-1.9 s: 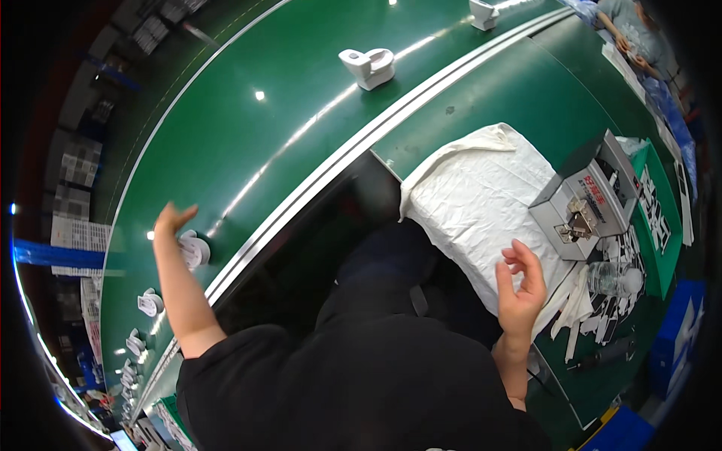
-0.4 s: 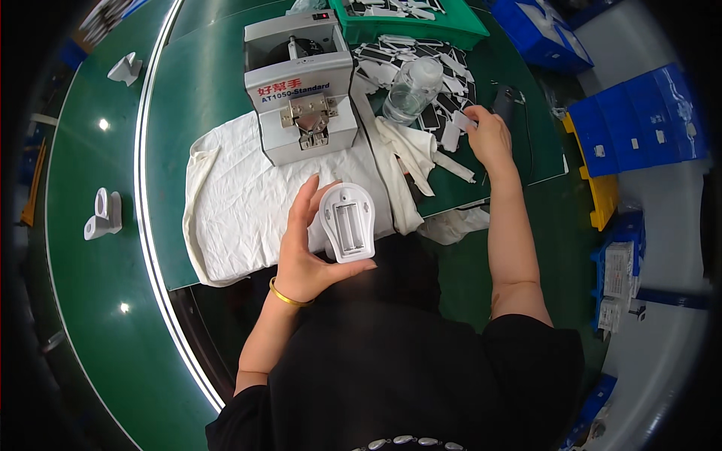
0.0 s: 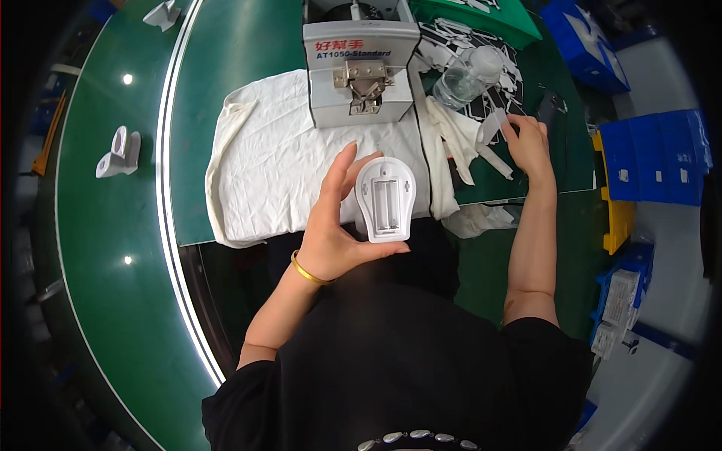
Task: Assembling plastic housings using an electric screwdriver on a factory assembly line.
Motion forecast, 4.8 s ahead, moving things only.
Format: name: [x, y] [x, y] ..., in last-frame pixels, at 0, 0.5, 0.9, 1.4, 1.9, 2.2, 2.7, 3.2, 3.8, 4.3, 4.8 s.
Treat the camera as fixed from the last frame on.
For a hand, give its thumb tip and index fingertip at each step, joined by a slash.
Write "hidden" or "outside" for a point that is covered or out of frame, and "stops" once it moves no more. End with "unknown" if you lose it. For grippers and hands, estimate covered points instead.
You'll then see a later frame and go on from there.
white plastic housing: [386, 200] [377, 203] [373, 212] [359, 197] [381, 210] [372, 214] [362, 210] stops
black electric screwdriver: [547, 110] [547, 110] [547, 110] [547, 110] [547, 110] [545, 128] [521, 107] [310, 72] [323, 162] [323, 241] [334, 220]
white battery cover: [492, 126] [436, 187] [380, 224] [363, 223] [383, 219] [373, 220] [364, 214] [364, 218] stops
left hand: [404, 251]/[351, 144] [398, 252]/[345, 148] [392, 257]/[343, 155] [361, 217]/[321, 143] [396, 242]/[351, 158] [385, 244]/[343, 163] [374, 237]/[349, 176] [370, 238]/[367, 202] [371, 236]/[374, 202] stops
right hand: [507, 125]/[510, 117] [456, 188]/[454, 146] [395, 220]/[383, 190] [367, 220]/[370, 156] [394, 202]/[386, 161] [536, 116]/[566, 124] [546, 96]/[540, 45] [302, 70]/outside [333, 118]/[359, 33] [334, 205]/[356, 130] [342, 190]/[370, 118]

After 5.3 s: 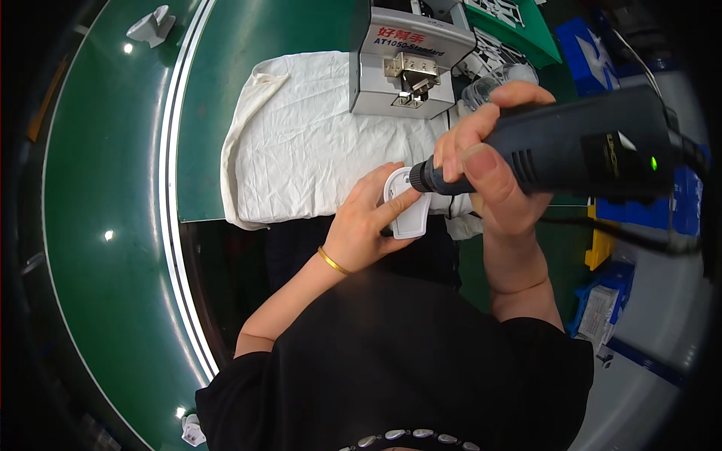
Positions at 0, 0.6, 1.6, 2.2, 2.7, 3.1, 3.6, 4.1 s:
white plastic housing: [407, 203] [389, 195] [120, 132] stops
white plastic housing: [193, 428] [193, 428] [193, 428] [195, 279] [452, 199] [439, 188] [428, 182] [425, 194]
white battery cover: hidden hidden hidden hidden hidden [509, 131] [444, 186] [429, 202]
left hand: [407, 234]/[420, 191] [357, 217]/[379, 205] [144, 365]/[126, 378] [161, 258]/[166, 230] [454, 248]/[456, 155] [446, 237]/[421, 130] [442, 227]/[409, 120] [434, 243]/[405, 134]
right hand: [465, 148]/[495, 83] [546, 131]/[549, 131] [417, 136]/[412, 109] [363, 246]/[362, 203] [481, 176]/[459, 159] [502, 130]/[514, 117] [457, 174]/[463, 149] [442, 190]/[435, 144]

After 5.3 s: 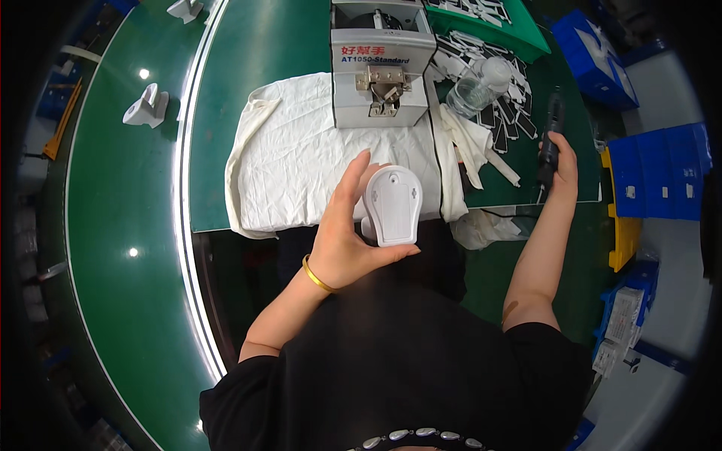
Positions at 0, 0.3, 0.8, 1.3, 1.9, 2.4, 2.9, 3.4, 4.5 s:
white plastic housing: [393, 205] [387, 203] [380, 208] [381, 209] [380, 210] [379, 210] [380, 209] [359, 203] [142, 155]
black electric screwdriver: [551, 141] [527, 89] [401, 35] [456, 107] [452, 144] [452, 148] [540, 123] [540, 143] hidden
left hand: [410, 250]/[363, 152] [406, 243]/[366, 163] [396, 242]/[380, 184] [395, 242]/[394, 200] unknown
right hand: [546, 136]/[547, 132] [543, 95]/[545, 49] [372, 22]/outside [385, 106]/[408, 42] [379, 154]/[402, 94] [381, 154]/[403, 90] [535, 95]/[541, 67] [531, 126]/[535, 127] [533, 106]/[548, 102]

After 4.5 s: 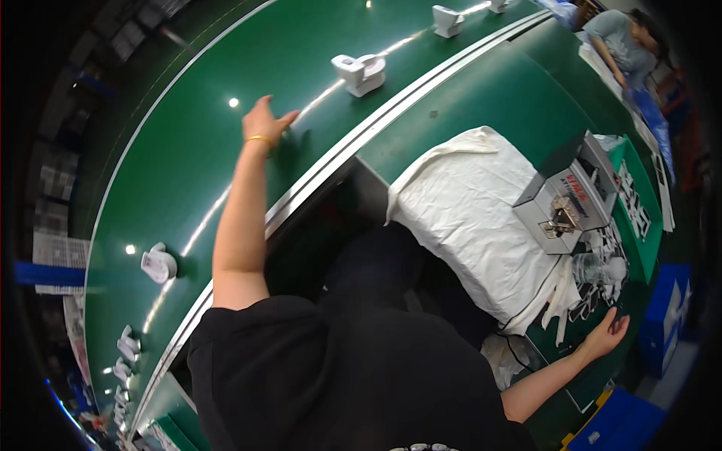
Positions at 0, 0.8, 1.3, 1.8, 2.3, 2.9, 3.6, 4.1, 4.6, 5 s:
white plastic housing: [159, 263] [475, 208] [512, 313] [507, 294] [499, 278] [497, 292] [501, 284] [488, 291] [483, 287] [481, 288]
black electric screwdriver: hidden [604, 335] [604, 335] [604, 335] [604, 335] [604, 335] [604, 335] [604, 335] [606, 336] [633, 246]
white battery cover: hidden hidden hidden [600, 294] [608, 300] [509, 303] [494, 302] [492, 299] [484, 292] [482, 291]
left hand: [294, 114]/[264, 98] [378, 150]/[390, 125] [491, 346]/[552, 288] [489, 337]/[540, 254] [483, 326]/[520, 234] [479, 336]/[531, 248] [492, 297]/[523, 246] [468, 328]/[520, 253] [465, 315]/[507, 260] [464, 313]/[499, 257]
right hand: [614, 310]/[623, 316] [484, 276]/[517, 256] [540, 308]/[540, 285] [599, 302]/[607, 296] [603, 310]/[611, 307] [521, 302]/[532, 288] [501, 300]/[535, 266] [608, 307]/[625, 315] [613, 340]/[627, 308] [618, 230]/[645, 220]

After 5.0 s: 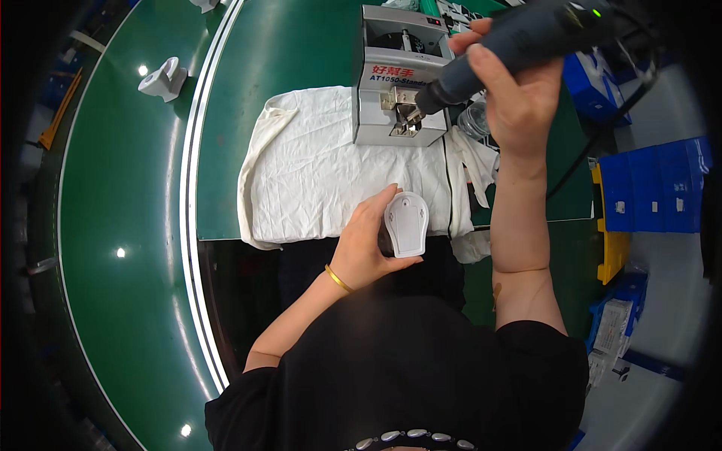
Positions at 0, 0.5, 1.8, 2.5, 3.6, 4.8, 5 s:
white plastic housing: [406, 223] [407, 223] hidden [410, 223] [123, 201] [183, 121] [183, 121]
white plastic housing: hidden hidden hidden hidden outside [210, 208] [416, 181]
black electric screwdriver: [513, 51] [449, 48] [505, 139] [527, 124] [540, 159] [556, 150] [556, 150]
left hand: [414, 258]/[392, 186] [410, 256]/[419, 217] unknown
right hand: [481, 53]/[500, 21] [434, 17]/outside [447, 155]/[467, 111] [466, 150]/[472, 97] [535, 137]/[550, 132] [396, 243]/[399, 198] [413, 234]/[446, 163]

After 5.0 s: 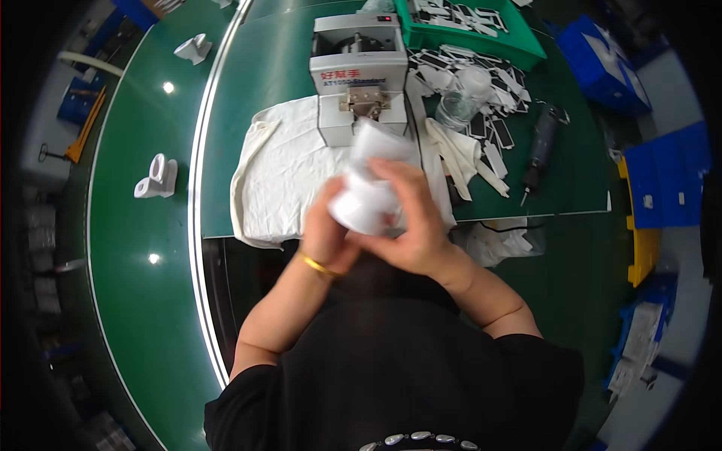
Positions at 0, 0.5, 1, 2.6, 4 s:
white plastic housing: [370, 180] [414, 214] [396, 209] [385, 213] [392, 221]
black electric screwdriver: [540, 147] [540, 147] [540, 147] [540, 147] [384, 26]
white battery cover: [495, 160] [495, 160] [501, 150] [356, 225] [359, 229]
left hand: [327, 178]/[359, 172] [417, 255]/[399, 169] [397, 248]/[374, 166] [372, 227]/[351, 163] [386, 250]/[383, 208]
right hand: [363, 231]/[382, 166] [467, 166]/[468, 148] [504, 146]/[512, 135] [379, 212]/[391, 157] [402, 48]/outside

